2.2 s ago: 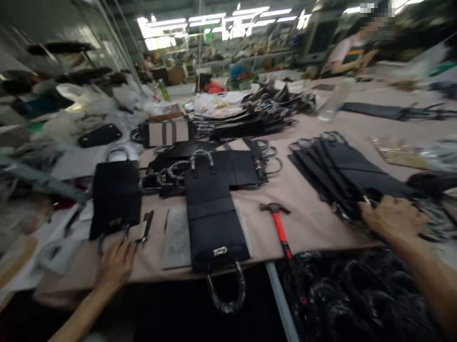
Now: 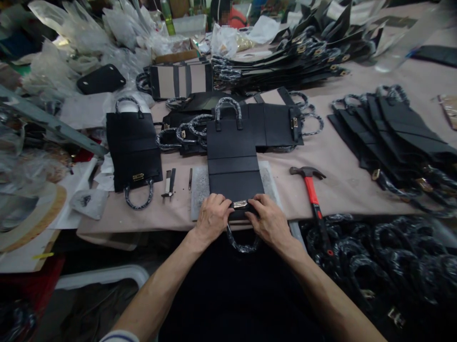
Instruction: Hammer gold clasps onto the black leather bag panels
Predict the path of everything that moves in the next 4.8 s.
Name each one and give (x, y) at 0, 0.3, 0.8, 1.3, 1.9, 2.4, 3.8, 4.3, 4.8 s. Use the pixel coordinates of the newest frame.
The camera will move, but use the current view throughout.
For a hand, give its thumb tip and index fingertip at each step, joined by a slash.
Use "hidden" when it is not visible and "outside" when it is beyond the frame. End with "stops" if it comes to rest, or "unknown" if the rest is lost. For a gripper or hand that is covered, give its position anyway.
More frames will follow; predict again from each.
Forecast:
black leather bag panel with handles and gold clasp: (233, 167) (232, 166) (233, 166) (234, 166) (237, 166) (231, 167) (201, 158) (191, 154) (190, 152)
left hand: (232, 209)/(231, 207) (222, 203)/(224, 202) (220, 205)/(222, 201) (225, 210)/(227, 205) (211, 216)/(213, 209) (217, 217)/(220, 208) (164, 189)/(186, 179) (141, 192)/(154, 186) (142, 191)/(147, 183)
right hand: (249, 210)/(247, 203) (256, 203)/(253, 199) (267, 201)/(262, 201) (260, 205)/(256, 199) (251, 212)/(252, 198) (278, 209)/(277, 203) (267, 212)/(267, 204) unknown

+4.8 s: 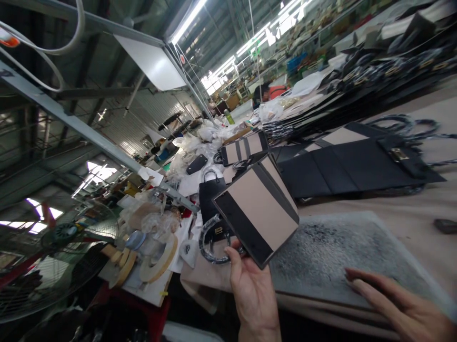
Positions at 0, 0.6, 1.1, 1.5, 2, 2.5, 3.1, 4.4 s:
black leather bag panel with handles and gold clasp: (260, 206) (239, 224) (233, 231) (235, 237) (239, 239) (239, 240) (239, 241) (247, 228)
left hand: (230, 248)/(235, 242) (227, 275)/(227, 261) (235, 288)/(232, 276) (240, 292)/(238, 279) (243, 301)/(242, 286) (243, 302)/(240, 284) (243, 303)/(242, 290) (260, 309)/(260, 293)
right hand: (354, 280)/(347, 274) (259, 247)/(261, 246) (255, 254)/(258, 256) (258, 257)/(260, 258) (259, 263)/(260, 260) (259, 264)/(261, 260) (258, 265)/(260, 261) (266, 275)/(271, 269)

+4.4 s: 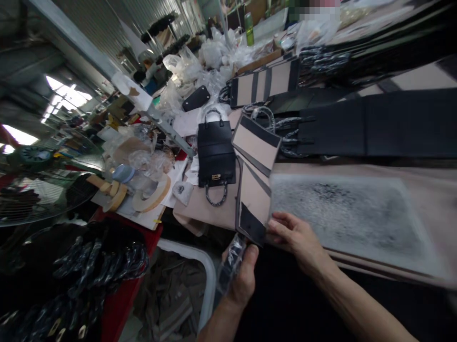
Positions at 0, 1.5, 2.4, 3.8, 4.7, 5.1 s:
black leather bag panel with handles and gold clasp: (255, 176) (321, 176) (313, 174) (314, 168) (315, 171) (315, 171)
metal punch tool: hidden (246, 186) (240, 181) (352, 211) (367, 224) (386, 228)
left hand: (256, 246)/(259, 234) (307, 249)/(323, 233) (247, 191)/(240, 194) (363, 224)/(367, 219) (373, 231)/(381, 228) (381, 235)/(393, 234)
right hand: (268, 220)/(270, 216) (380, 249)/(373, 233) (373, 244)/(366, 229) (380, 248)/(374, 229) outside outside

